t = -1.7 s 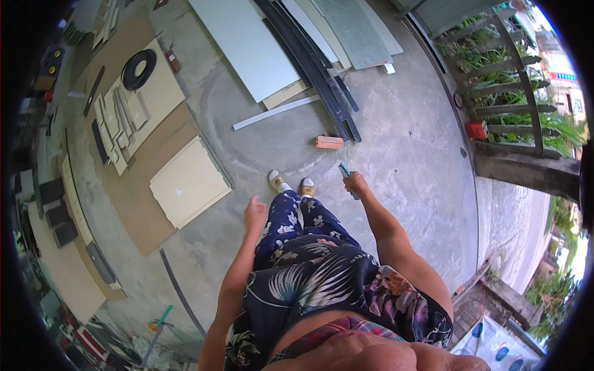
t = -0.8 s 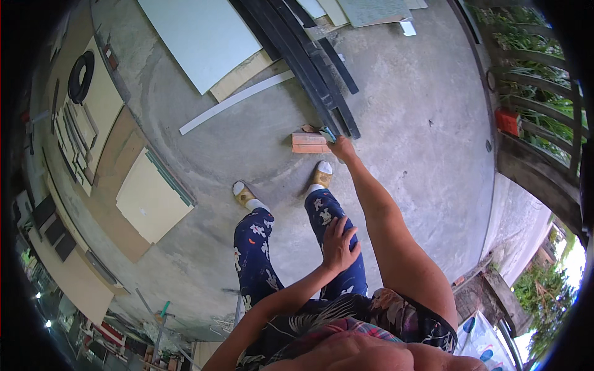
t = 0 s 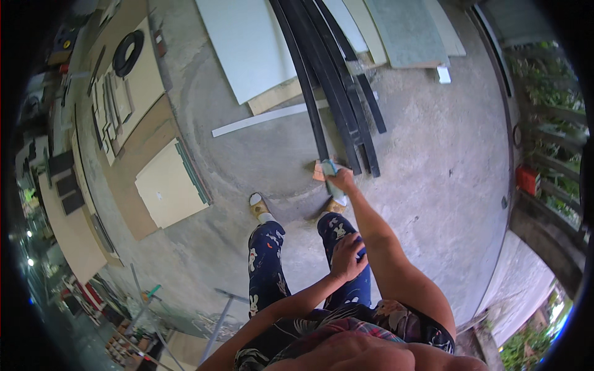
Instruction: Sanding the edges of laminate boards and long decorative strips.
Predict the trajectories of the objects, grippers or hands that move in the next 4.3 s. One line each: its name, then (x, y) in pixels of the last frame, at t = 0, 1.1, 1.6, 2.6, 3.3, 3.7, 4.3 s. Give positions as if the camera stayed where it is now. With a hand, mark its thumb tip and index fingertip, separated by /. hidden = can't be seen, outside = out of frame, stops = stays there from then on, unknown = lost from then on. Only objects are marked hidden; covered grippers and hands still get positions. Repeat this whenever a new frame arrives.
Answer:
blue-grey sandpaper sheet: (333, 181) (186, 336) (167, 337) (163, 364) (165, 362) (162, 351) (144, 336)
long black decorative strip: (297, 60) (117, 313) (146, 348) (144, 361) (144, 362) (143, 357) (146, 365)
left hand: (366, 256)/(366, 241) (192, 355)/(195, 350) outside/(191, 369) outside stops
right hand: (325, 177)/(336, 176) (182, 341)/(188, 332) (151, 336)/(163, 331) (168, 364)/(159, 364) (163, 361)/(159, 361) (157, 350)/(156, 347) (149, 335)/(144, 336)

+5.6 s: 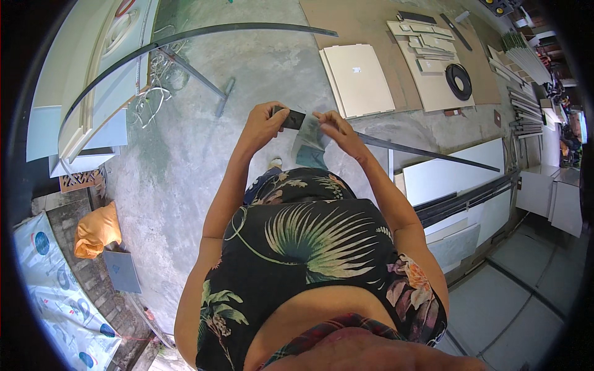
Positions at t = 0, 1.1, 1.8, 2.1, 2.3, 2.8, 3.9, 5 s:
blue-grey sandpaper sheet: (311, 141) (320, 139) (325, 126) (334, 128) (342, 128) (362, 130) (411, 106) (397, 94)
long black decorative strip: (382, 144) (394, 141) (386, 144) (386, 145) (386, 150) (397, 146) (403, 63) (370, 57)
left hand: (287, 110)/(289, 116) (279, 102)/(284, 107) (296, 97)/(297, 106) (306, 101)/(306, 107) (324, 101)/(321, 98) (311, 99)/(310, 95) unknown
right hand: (321, 132)/(319, 120) (323, 132)/(320, 113) (320, 134)/(329, 114) (329, 132)/(335, 115) (339, 132)/(343, 117) (364, 136)/(367, 120) (410, 113)/(413, 99) (395, 102)/(397, 84)

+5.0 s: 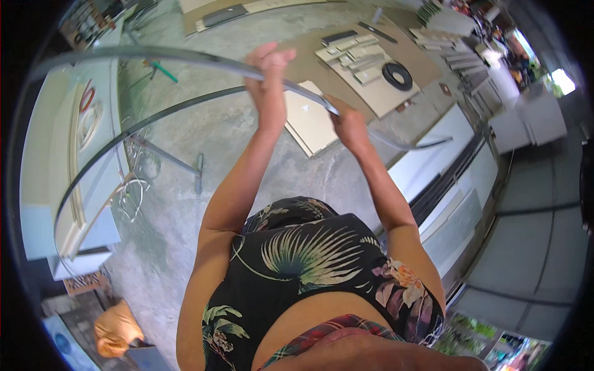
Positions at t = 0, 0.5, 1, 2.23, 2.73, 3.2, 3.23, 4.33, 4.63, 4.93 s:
blue-grey sandpaper sheet: (331, 108) (341, 141) (345, 140) (346, 146) (366, 167) (376, 168) (374, 166) (358, 110) (323, 84) (274, 65)
long black decorative strip: (292, 86) (282, 118) (261, 131) (230, 146) (174, 157) (134, 144) (138, 141) (98, 150) (88, 167) (81, 167)
right hand: (333, 115)/(328, 99) (343, 145)/(341, 131) (347, 145)/(344, 131) (351, 151)/(350, 136) (370, 173)/(369, 159) (378, 169)/(379, 158) (376, 168)/(377, 158) (357, 109)/(357, 103) (324, 85)/(324, 78) (273, 68)/(271, 59)

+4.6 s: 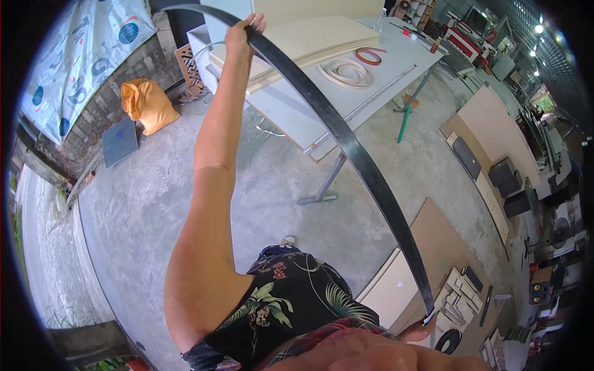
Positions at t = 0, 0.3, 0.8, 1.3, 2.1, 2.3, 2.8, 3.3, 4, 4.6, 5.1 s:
blue-grey sandpaper sheet: (430, 317) (442, 277) (450, 247) (443, 235) (453, 311) (453, 336) outside (310, 359) (328, 350) (353, 340) (373, 348)
long black decorative strip: (332, 121) (326, 110) (337, 138) (353, 146) (363, 210) (353, 207) (352, 180) (350, 180) (346, 171) (336, 161) (319, 173)
left hand: (246, 21)/(240, 20) (248, 30)/(246, 30) (257, 53)/(259, 54) (332, 77)/(331, 65) (379, 159)/(366, 155) (371, 150)/(358, 146) (365, 152)/(357, 144) (347, 164)/(360, 159) (350, 160)/(359, 159) (351, 181)/(367, 174) (362, 237)/(370, 222)
right hand: (429, 319)/(434, 316) (439, 277)/(447, 272) (451, 251)/(459, 242) (443, 241)/(451, 230) (455, 316)/(461, 307) (455, 343)/(462, 335) outside (294, 357)/(296, 360) (311, 352)/(312, 355) (343, 345)/(340, 345) (368, 352)/(365, 353)

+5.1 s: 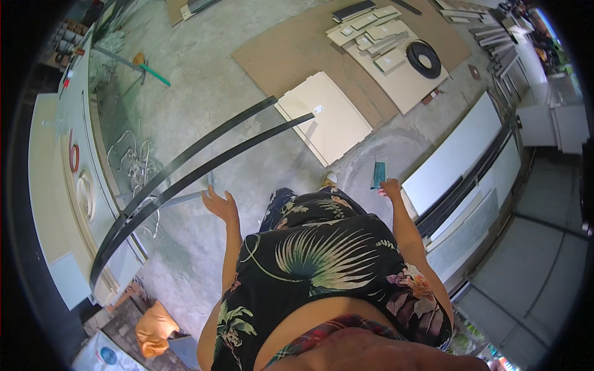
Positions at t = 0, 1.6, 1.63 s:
blue-grey sandpaper sheet: (379, 175) (418, 93) (417, 89)
left hand: (225, 193)/(208, 186) (332, 153)/(322, 154) (332, 151)/(323, 154)
right hand: (381, 183)/(381, 185) (422, 98)/(424, 103) (420, 93)/(422, 99)

